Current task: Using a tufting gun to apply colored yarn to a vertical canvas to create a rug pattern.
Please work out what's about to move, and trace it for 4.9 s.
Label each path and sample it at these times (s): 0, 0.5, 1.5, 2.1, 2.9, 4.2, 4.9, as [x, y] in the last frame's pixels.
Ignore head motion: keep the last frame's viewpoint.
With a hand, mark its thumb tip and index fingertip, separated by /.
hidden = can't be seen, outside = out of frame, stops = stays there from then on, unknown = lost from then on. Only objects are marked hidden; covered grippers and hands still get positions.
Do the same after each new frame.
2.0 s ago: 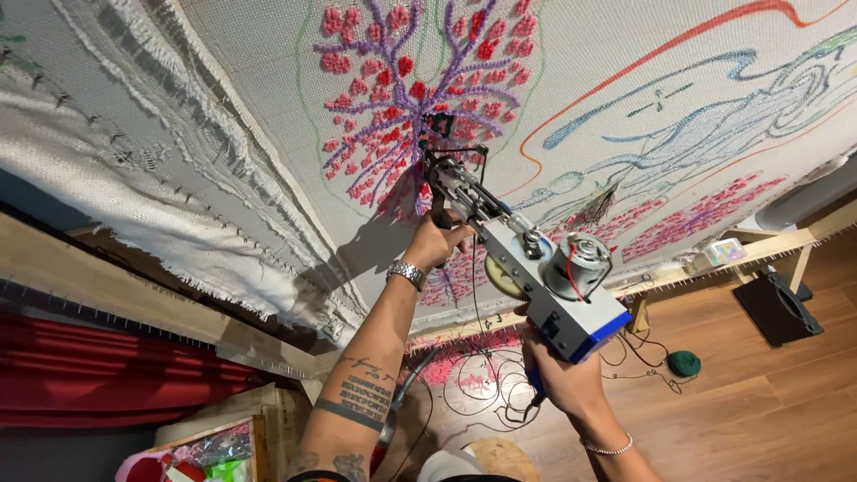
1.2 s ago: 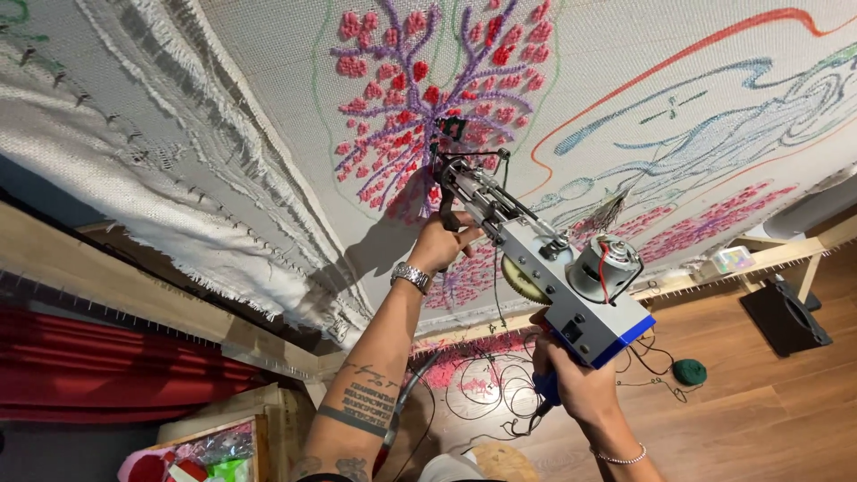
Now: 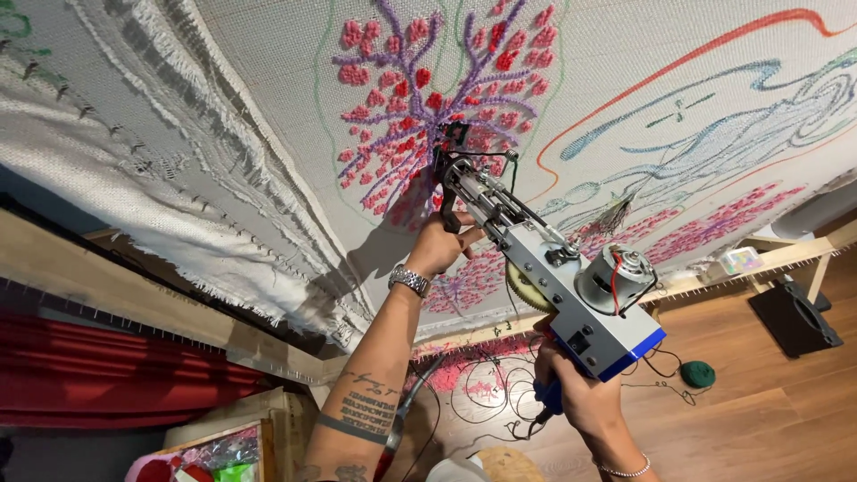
silver and blue tufting gun: [556, 266] [559, 267] [561, 268] [559, 267] [547, 268] [614, 272] [603, 268]
left hand: [482, 231]/[472, 218] [486, 230]/[476, 217] [485, 226]/[478, 216] [491, 225]/[480, 224] [494, 211]/[484, 220] [529, 268]/[523, 266] [512, 265]/[502, 273]
right hand: [550, 351]/[544, 333] [552, 353]/[548, 336] [551, 354]/[545, 334] [580, 343]/[579, 315] [586, 342]/[593, 289] [640, 366]/[640, 348] [626, 361]/[624, 341]

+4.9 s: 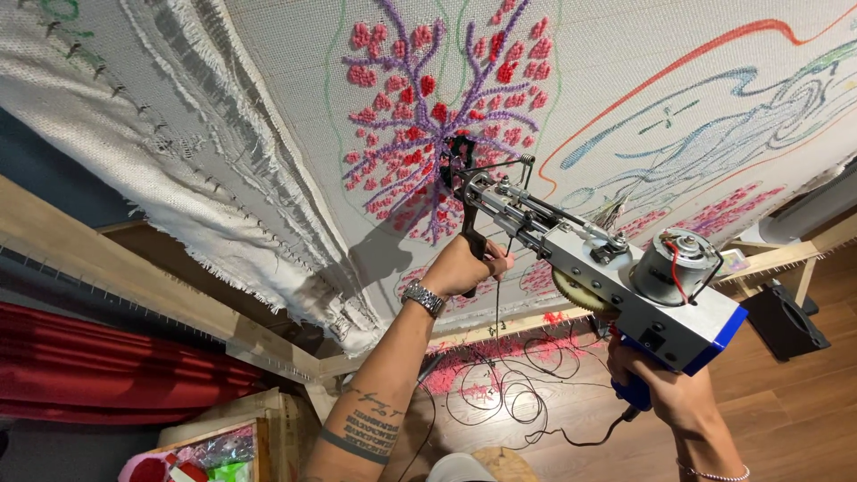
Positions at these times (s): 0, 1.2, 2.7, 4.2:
silver and blue tufting gun: [600, 264] [548, 261] [605, 279] [558, 250]
left hand: [512, 261]/[502, 270] [482, 229]/[480, 228] [523, 250]/[512, 258] [491, 224]/[483, 225]
right hand: [622, 353]/[620, 334] [545, 344]/[543, 326] [623, 376]/[619, 355] [561, 338]/[559, 317]

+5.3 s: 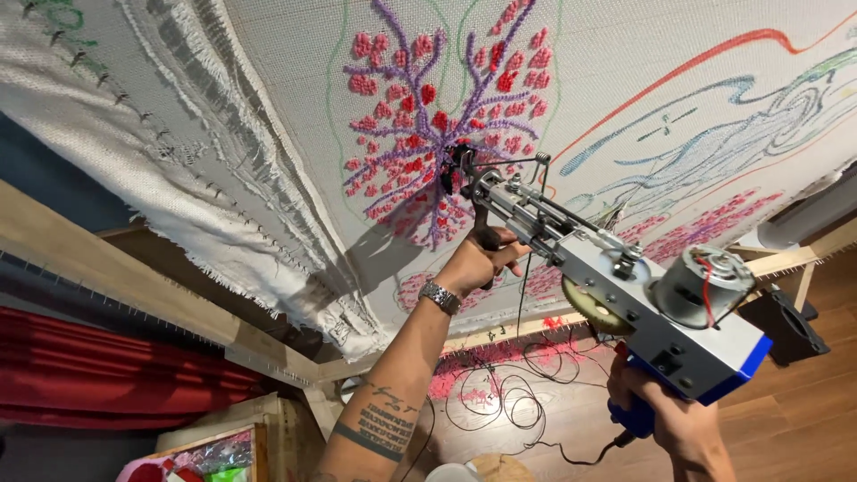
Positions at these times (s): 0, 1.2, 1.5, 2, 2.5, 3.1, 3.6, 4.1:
silver and blue tufting gun: [613, 281] [589, 261] [566, 252] [567, 255] [548, 258] [609, 265] [637, 272] [606, 263]
left hand: [525, 249]/[523, 252] [521, 245]/[516, 246] [499, 228]/[490, 236] [496, 226]/[484, 232] [502, 220]/[498, 215] [529, 243]/[526, 245] [546, 262]/[540, 257] [524, 261]/[518, 262]
right hand: [627, 375]/[624, 356] [607, 351]/[599, 329] [572, 340]/[575, 335] [578, 345]/[578, 327] [595, 332]/[600, 318] [643, 341]/[652, 320] [667, 365]/[660, 339] [637, 352]/[636, 334]

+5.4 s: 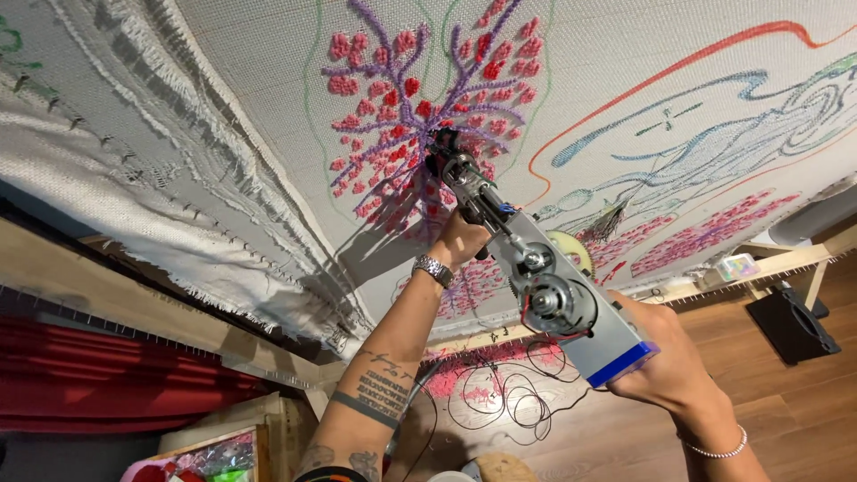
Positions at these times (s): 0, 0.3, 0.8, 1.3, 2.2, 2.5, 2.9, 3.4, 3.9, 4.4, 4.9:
silver and blue tufting gun: [542, 268] [537, 271] [629, 270] [618, 272] [559, 262] [551, 267] [552, 271] [603, 287] [627, 296] [638, 292] [642, 291]
left hand: [507, 221]/[516, 209] [494, 216]/[508, 214] [539, 259]/[537, 251] [527, 274]/[522, 274] [497, 245]/[494, 243] [487, 241]/[482, 245] [488, 239]/[480, 236] [533, 262]/[529, 262] [541, 259]/[528, 263] [448, 193]/[437, 179] [481, 244]/[480, 231]
right hand: [599, 352]/[586, 305] [600, 354]/[582, 299] [660, 356]/[665, 339] [646, 369]/[644, 338] [565, 355]/[568, 341] [546, 363]/[552, 338] [549, 367]/[551, 341] [617, 393]/[616, 369] [645, 402]/[634, 372] [661, 407]/[648, 376] [664, 404]/[652, 372]

